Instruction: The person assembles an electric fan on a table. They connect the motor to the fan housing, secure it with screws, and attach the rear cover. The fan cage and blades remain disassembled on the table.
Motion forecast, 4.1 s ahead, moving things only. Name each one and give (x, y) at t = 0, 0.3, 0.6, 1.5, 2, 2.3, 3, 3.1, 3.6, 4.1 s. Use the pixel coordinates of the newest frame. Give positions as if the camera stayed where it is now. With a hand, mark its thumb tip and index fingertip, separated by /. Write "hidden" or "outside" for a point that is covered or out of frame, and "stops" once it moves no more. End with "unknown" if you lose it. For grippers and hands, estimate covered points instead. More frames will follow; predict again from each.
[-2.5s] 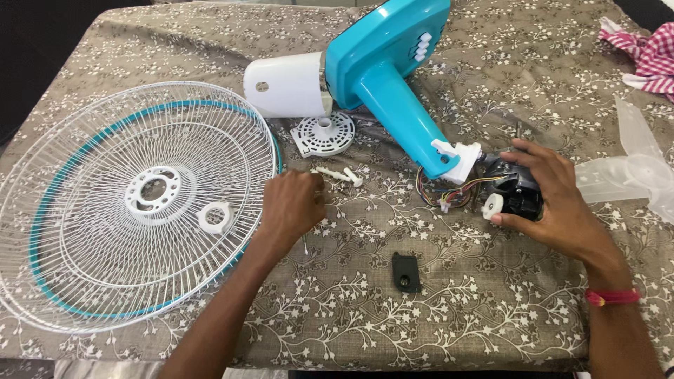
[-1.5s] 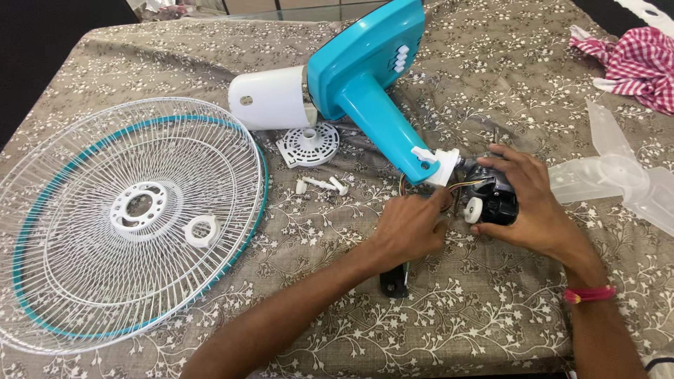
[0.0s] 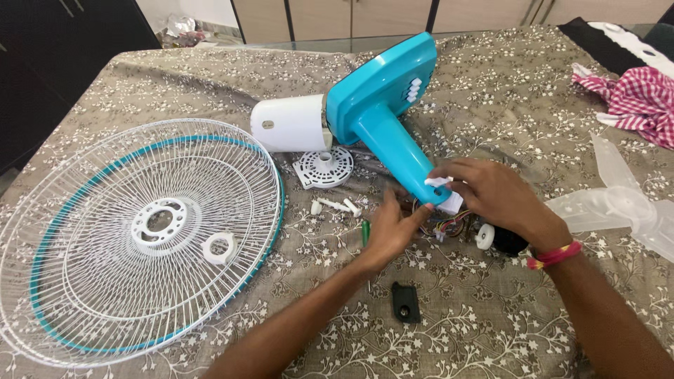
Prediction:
left hand: (428, 206)/(405, 197) (436, 195)/(433, 200) (431, 195)/(433, 195) (428, 198)/(427, 196) stops
right hand: (447, 188)/(431, 176) (452, 184)/(434, 179) (428, 194)/(458, 182) (425, 193)/(448, 179) (448, 190)/(425, 178) (426, 193)/(434, 173) (418, 198)/(432, 179) (424, 193)/(428, 180) (429, 194)/(436, 163) (441, 188)/(435, 168)

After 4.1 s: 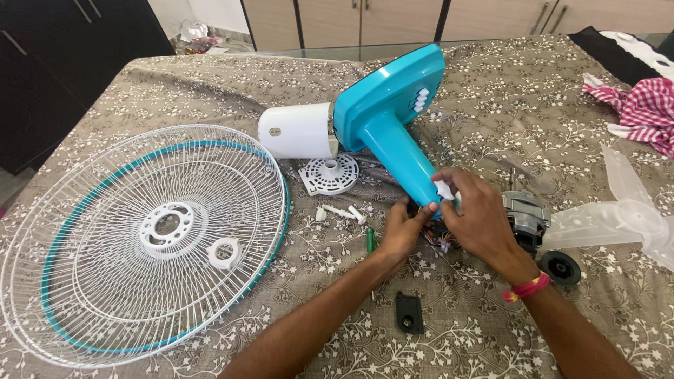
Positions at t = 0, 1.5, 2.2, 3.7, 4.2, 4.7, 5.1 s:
left hand: (435, 205)/(429, 204) (434, 206)/(426, 206) (431, 210)/(397, 187) (434, 222)/(431, 188) (440, 231)/(430, 184) (440, 235)/(448, 212) (432, 226)/(435, 197)
right hand: (444, 197)/(438, 177) (439, 199)/(435, 170) (450, 198)/(458, 184) (452, 195)/(456, 177) (448, 198)/(440, 180) (446, 188)/(446, 184) (451, 195)/(444, 168)

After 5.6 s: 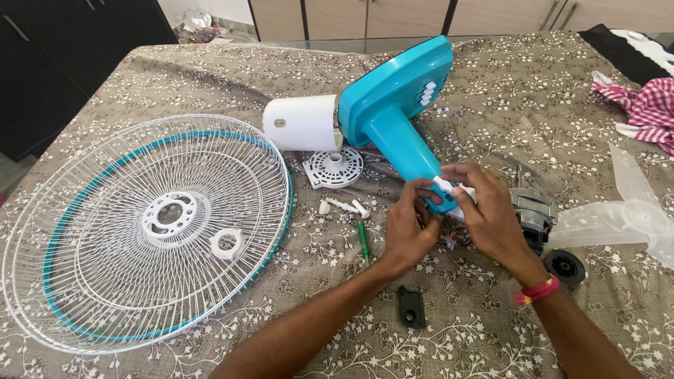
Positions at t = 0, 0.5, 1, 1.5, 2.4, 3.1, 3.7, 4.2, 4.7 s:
green-handled screwdriver: (364, 246) (364, 246) (364, 246) (364, 246) (379, 252) (489, 168) (479, 172) (476, 172) (473, 174)
short white plastic pin: hidden (418, 205) hidden hidden hidden (301, 200) stops
left hand: (437, 217)/(431, 182) (434, 200)/(426, 182) (382, 183)/(389, 179) (337, 221)/(340, 197) (301, 231)/(306, 200) (408, 214)/(397, 206) (439, 199)/(441, 199) (443, 198)/(435, 193) (444, 202)/(437, 198)
right hand: (454, 187)/(446, 169) (443, 203)/(437, 177) (435, 208)/(427, 193) (386, 256)/(369, 231) (372, 264)/(378, 246) (485, 158)/(500, 137) (470, 171)/(477, 151) (470, 166)/(476, 147) (464, 177)/(465, 149)

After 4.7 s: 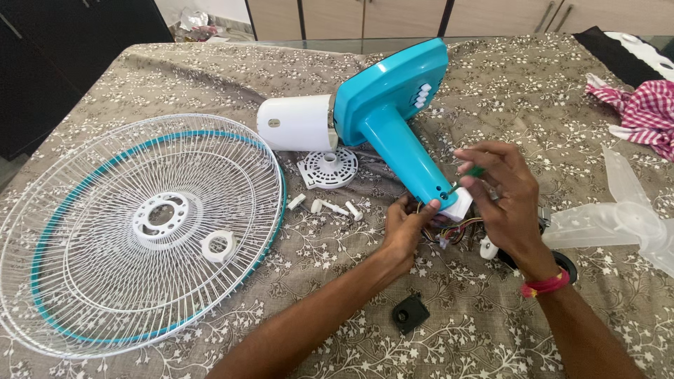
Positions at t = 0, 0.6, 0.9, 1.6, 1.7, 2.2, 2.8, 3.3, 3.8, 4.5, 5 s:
right hand: (460, 179)/(461, 151) (457, 178)/(466, 150) (463, 174)/(468, 149) (459, 181)/(472, 154) (464, 177)/(473, 150) (468, 175)/(472, 152) (470, 176)/(476, 145) (469, 176)/(475, 145) (466, 178)/(467, 148) (465, 178)/(476, 160) (464, 179)/(469, 149)

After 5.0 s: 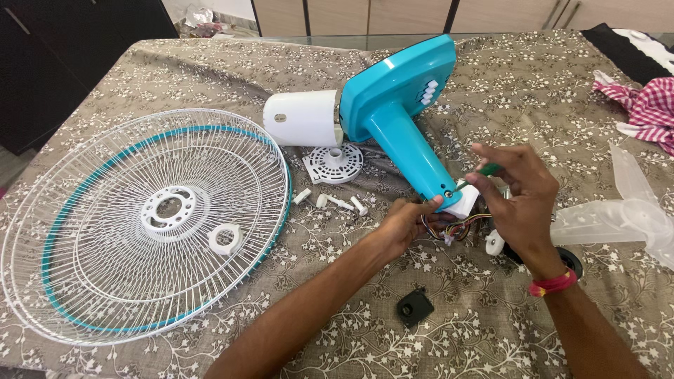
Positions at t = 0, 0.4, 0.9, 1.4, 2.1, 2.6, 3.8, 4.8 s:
left hand: (440, 200)/(443, 202) (438, 199)/(442, 202) (435, 196)/(443, 200) (437, 195)/(445, 199) (438, 194)/(441, 196) (436, 198)/(439, 205) (434, 196)/(447, 196) (382, 200)/(373, 217)
right hand: (470, 174)/(476, 144) (479, 172)/(475, 150) (465, 174)/(470, 144) (463, 180)/(470, 155) (479, 171)/(479, 143) (480, 167)/(484, 144) (453, 190)/(459, 183) (417, 206)/(424, 198)

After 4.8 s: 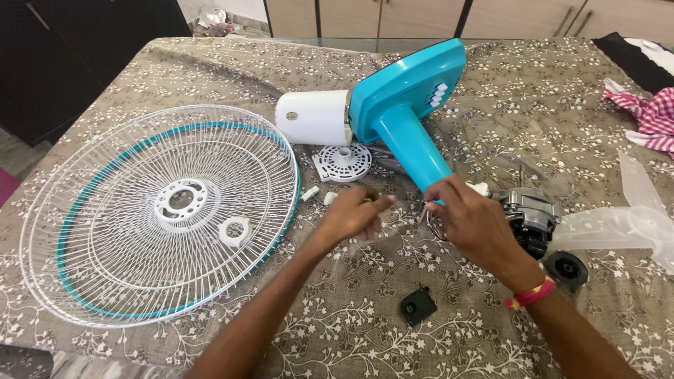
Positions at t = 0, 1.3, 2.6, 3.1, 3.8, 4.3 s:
left hand: (392, 199)/(382, 216) (340, 227)/(322, 211) (327, 233)/(325, 236) (345, 213)/(348, 200) (355, 218)/(352, 208) (351, 218)/(353, 213)
right hand: (426, 206)/(433, 198) (361, 228)/(355, 221) (351, 248)/(347, 236) (379, 211)/(372, 211) (370, 215)/(369, 206) (366, 221)/(366, 213)

